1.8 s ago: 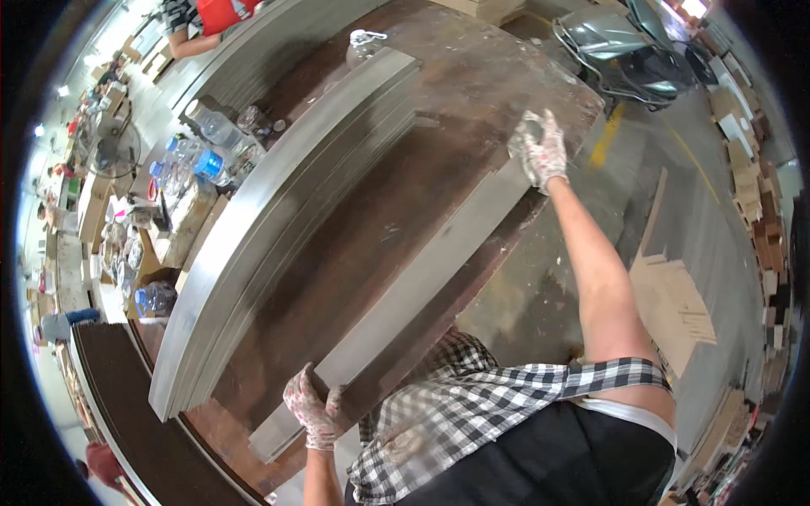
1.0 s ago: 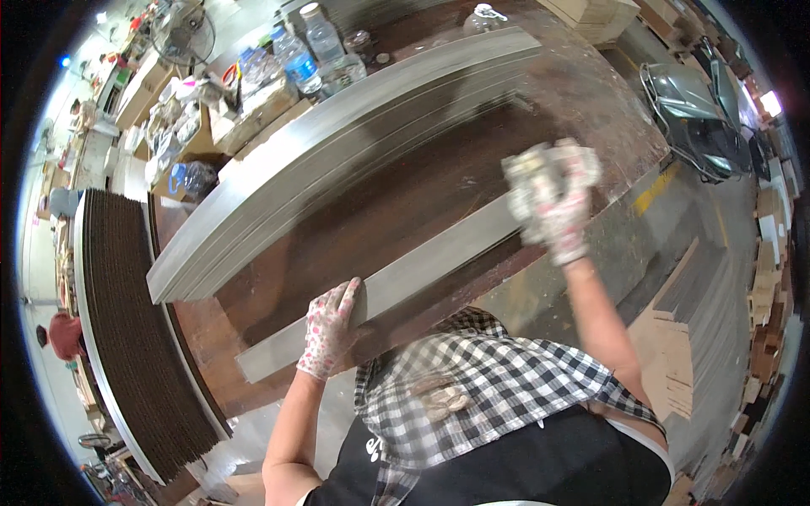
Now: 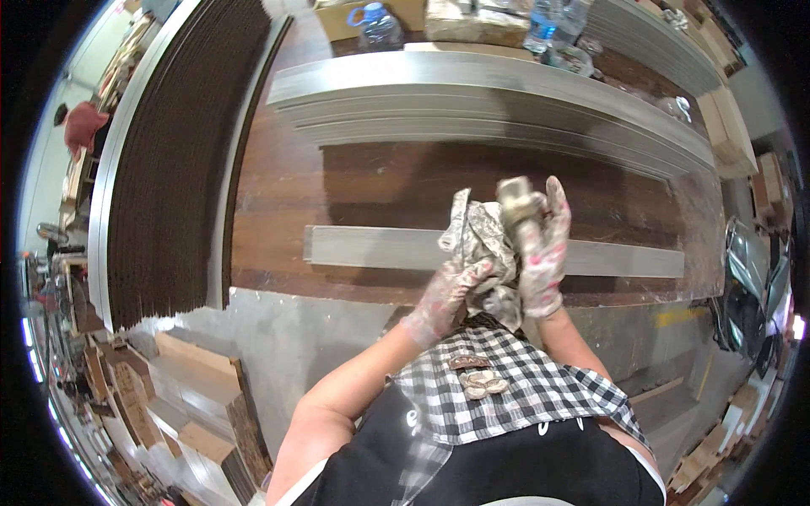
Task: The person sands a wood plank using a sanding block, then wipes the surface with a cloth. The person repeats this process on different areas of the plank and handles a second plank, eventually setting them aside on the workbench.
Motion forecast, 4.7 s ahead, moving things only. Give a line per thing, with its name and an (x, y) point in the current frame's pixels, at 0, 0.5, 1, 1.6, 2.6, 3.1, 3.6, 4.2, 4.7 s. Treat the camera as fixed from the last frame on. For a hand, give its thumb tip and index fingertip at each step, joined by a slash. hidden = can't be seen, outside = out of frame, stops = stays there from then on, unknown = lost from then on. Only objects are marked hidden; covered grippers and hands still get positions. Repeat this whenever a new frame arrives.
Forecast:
long grey wood plank: (506, 253) (506, 253) (506, 253) (506, 253) (506, 253) (506, 253) (506, 253) (594, 259) (609, 257)
crumpled stained cloth: (481, 250) (471, 295) (478, 290) (473, 296) (467, 303) (461, 313) (508, 301) (490, 272) (477, 279)
small dark sanding block: (519, 211) (359, 213) (345, 201) (347, 193) (403, 197) (564, 220) (632, 229) (616, 241) (685, 273)
left hand: (485, 259)/(494, 254) (454, 312)/(467, 290) (472, 316)/(472, 288) (474, 314)/(488, 274) (460, 316)/(473, 285) (448, 317)/(470, 301) (517, 300)/(522, 266) (500, 279)/(509, 230) (485, 280)/(489, 227)
right hand: (511, 226)/(544, 182) (358, 224)/(357, 195) (341, 216)/(334, 190) (339, 209)/(334, 183) (396, 209)/(394, 180) (546, 231)/(546, 201) (614, 238)/(620, 221) (621, 244)/(626, 230) (684, 278)/(690, 263)

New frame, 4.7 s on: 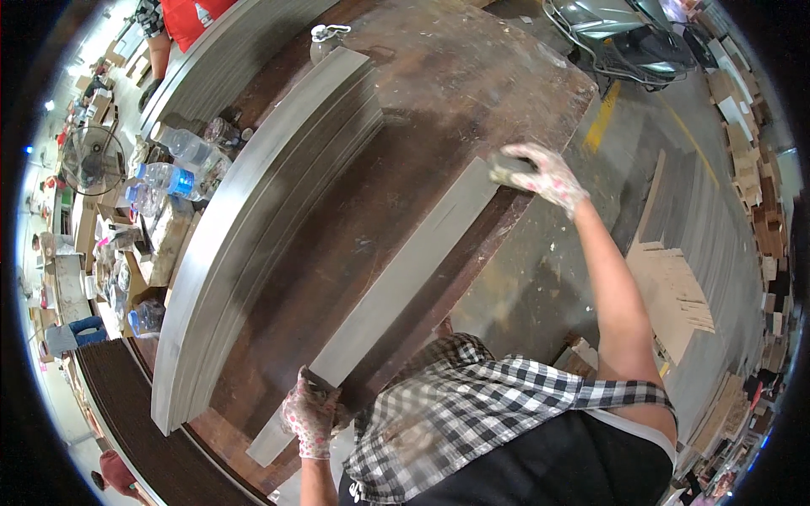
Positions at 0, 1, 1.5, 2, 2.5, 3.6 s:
long grey wood plank: (392, 291) (340, 341) stops
crumpled stained cloth: (329, 405) (345, 425) (362, 437) (357, 420) (339, 426) (337, 418)
small dark sanding block: (510, 170) (382, 319) (296, 409) (370, 324) (474, 183) (245, 427)
left hand: (338, 396)/(303, 369) (351, 417)/(340, 407) (364, 432)/(355, 421) (352, 414)/(342, 406) (337, 411)/(328, 405) (352, 425)/(324, 406)
right hand: (513, 178)/(507, 152) (383, 326)/(381, 298) (316, 418)/(285, 405) (376, 332)/(359, 310) (463, 192)/(471, 165) (244, 437)/(234, 419)

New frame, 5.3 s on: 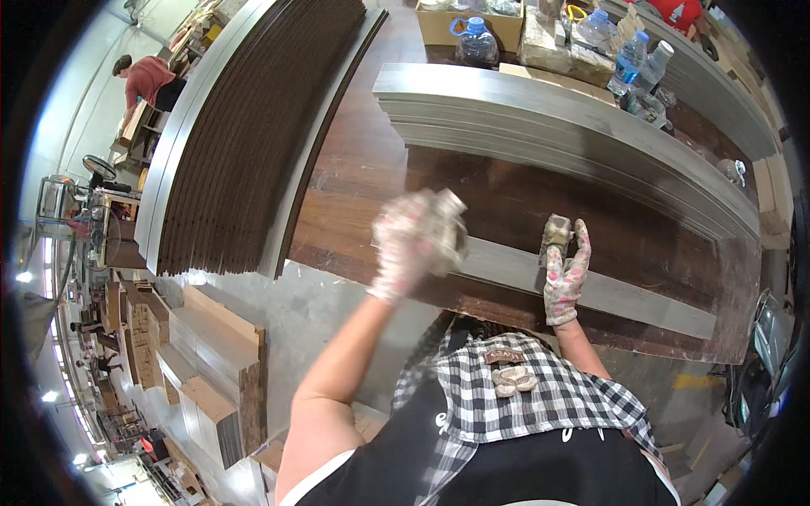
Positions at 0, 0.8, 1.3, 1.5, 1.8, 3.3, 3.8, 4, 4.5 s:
long grey wood plank: (551, 278) (551, 278) (561, 281) (543, 273) (528, 260) (318, 109) (315, 117) (302, 149) (302, 149)
crumpled stained cloth: (443, 234) (466, 239) (693, 294) (694, 303) (692, 311) (596, 237) (593, 236) (593, 253) (508, 238)
small dark sanding block: (556, 239) (486, 239) (706, 303) (706, 315) (711, 324) (639, 217) (635, 227) (633, 230) (558, 195)
left hand: (422, 216)/(416, 196) (435, 221)/(425, 191) (410, 223)/(413, 220) (465, 267)/(481, 227) (473, 269)/(498, 227) (327, 153)/(299, 145) (325, 153)/(300, 145) (318, 150)/(297, 141) (509, 263)/(503, 224)
right hand: (551, 249)/(578, 223) (477, 255)/(506, 220) (694, 297)/(717, 302) (708, 310)/(719, 321) (710, 319)/(721, 325) (636, 223)/(662, 203) (633, 234)/(656, 212) (633, 238)/(651, 213) (554, 213)/(571, 172)

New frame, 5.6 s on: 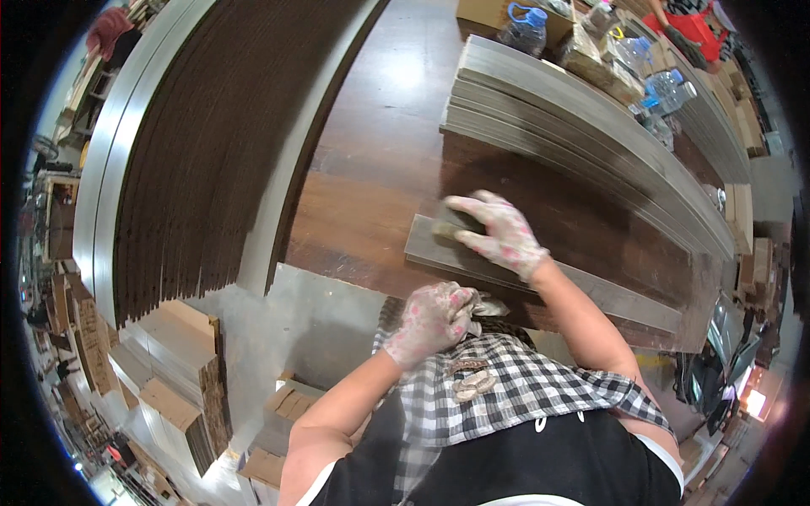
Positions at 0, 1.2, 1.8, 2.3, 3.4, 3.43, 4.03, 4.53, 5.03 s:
long grey wood plank: (557, 278) (557, 278) (585, 291) (585, 299) (566, 281) stops
crumpled stained cloth: (475, 307) (481, 318) (509, 300) (485, 290) (489, 310) (484, 308) (505, 323) (451, 343) (409, 299)
small dark sanding block: (456, 221) (590, 266) (588, 271) (629, 297) (599, 282) (588, 278) (434, 254) (442, 266) (452, 258)
left hand: (467, 309)/(472, 298) (487, 308)/(484, 293) (514, 298)/(523, 246) (487, 294)/(497, 248) (483, 310)/(492, 291) (485, 309)/(494, 291) (504, 330)/(509, 321) (451, 346)/(456, 335) (377, 297)/(388, 288)
right hand: (462, 234)/(459, 203) (575, 264)/(585, 252) (594, 280)/(599, 266) (632, 302)/(637, 292) (597, 289)/(610, 272) (589, 285)/(602, 267) (452, 267)/(433, 249) (457, 282)/(444, 261) (463, 277)/(459, 252)

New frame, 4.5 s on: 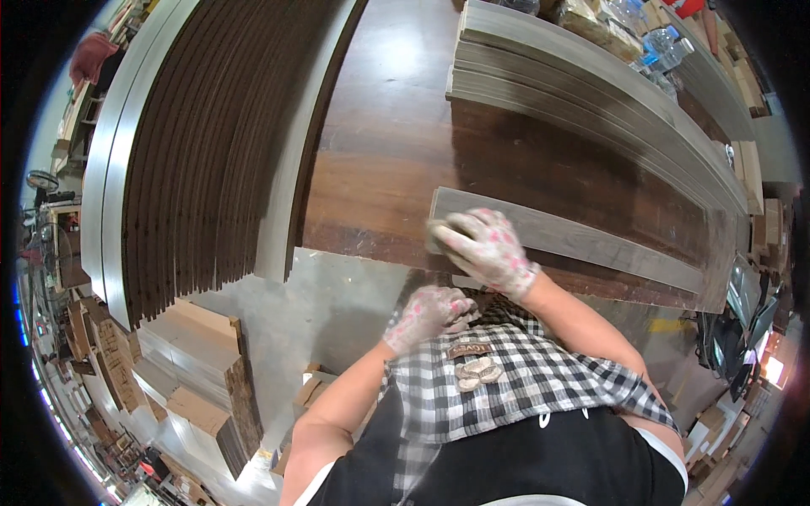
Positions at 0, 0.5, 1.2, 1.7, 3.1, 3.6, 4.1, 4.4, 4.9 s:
long grey wood plank: (570, 239) (570, 239) (576, 239) (582, 249) (563, 244) (523, 231) (546, 236) stops
crumpled stained cloth: (462, 314) (413, 273) (514, 236) (468, 249) (474, 231) (360, 239) (457, 227) (479, 237) (479, 221)
small dark sanding block: (442, 235) (451, 226) (604, 261) (629, 267) (629, 278) (543, 254) (595, 215) (595, 226) (573, 217)
left hand: (462, 317)/(466, 305) (381, 274)/(390, 264) (507, 237)/(515, 211) (469, 250)/(489, 205) (462, 239)/(481, 198) (368, 205)/(374, 188) (468, 216)/(476, 194) (476, 240)/(490, 208) (484, 220)/(498, 196)
right hand: (459, 250)/(443, 230) (464, 245)/(457, 219) (594, 264)/(611, 254) (623, 276)/(639, 263) (619, 279)/(640, 270) (518, 260)/(548, 237) (587, 215)/(603, 204) (592, 224)/(608, 214) (568, 223)/(592, 206)

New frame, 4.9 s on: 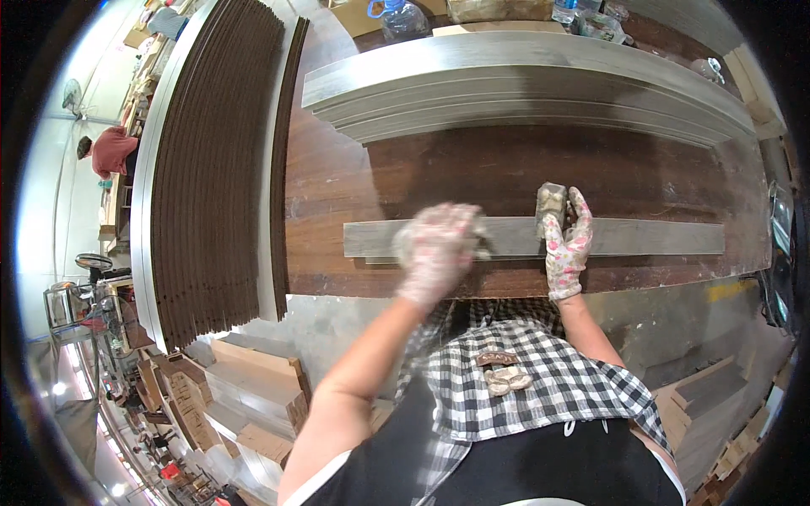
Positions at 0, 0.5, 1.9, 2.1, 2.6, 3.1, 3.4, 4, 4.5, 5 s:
long grey wood plank: (532, 237) (532, 237) (560, 231) (562, 240) (567, 232) (566, 223) (573, 225) (550, 228) (530, 235) (530, 235)
crumpled stained cloth: (449, 238) (397, 237) (642, 212) (664, 208) (711, 216) (723, 231) (712, 262) (692, 218) (551, 230) (339, 259)
small dark sanding block: (552, 209) (549, 206) (654, 200) (679, 210) (721, 216) (733, 234) (733, 260) (704, 214) (573, 198) (594, 213)
left hand: (456, 235)/(462, 209) (410, 218)/(403, 202) (492, 256)/(486, 211) (483, 265)/(478, 218) (474, 265)/(457, 216) (476, 260)/(467, 211) (454, 252)/(481, 215) (507, 260)/(511, 214) (556, 275)/(546, 211) (345, 267)/(339, 257)
right hand: (546, 216)/(572, 190) (551, 215)/(578, 190) (628, 207)/(654, 187) (653, 216)/(679, 193) (702, 215)/(725, 203) (724, 226)/(736, 218) (727, 252)/(742, 260) (693, 210)/(711, 198) (573, 214)/(603, 183) (593, 221)/(607, 193)

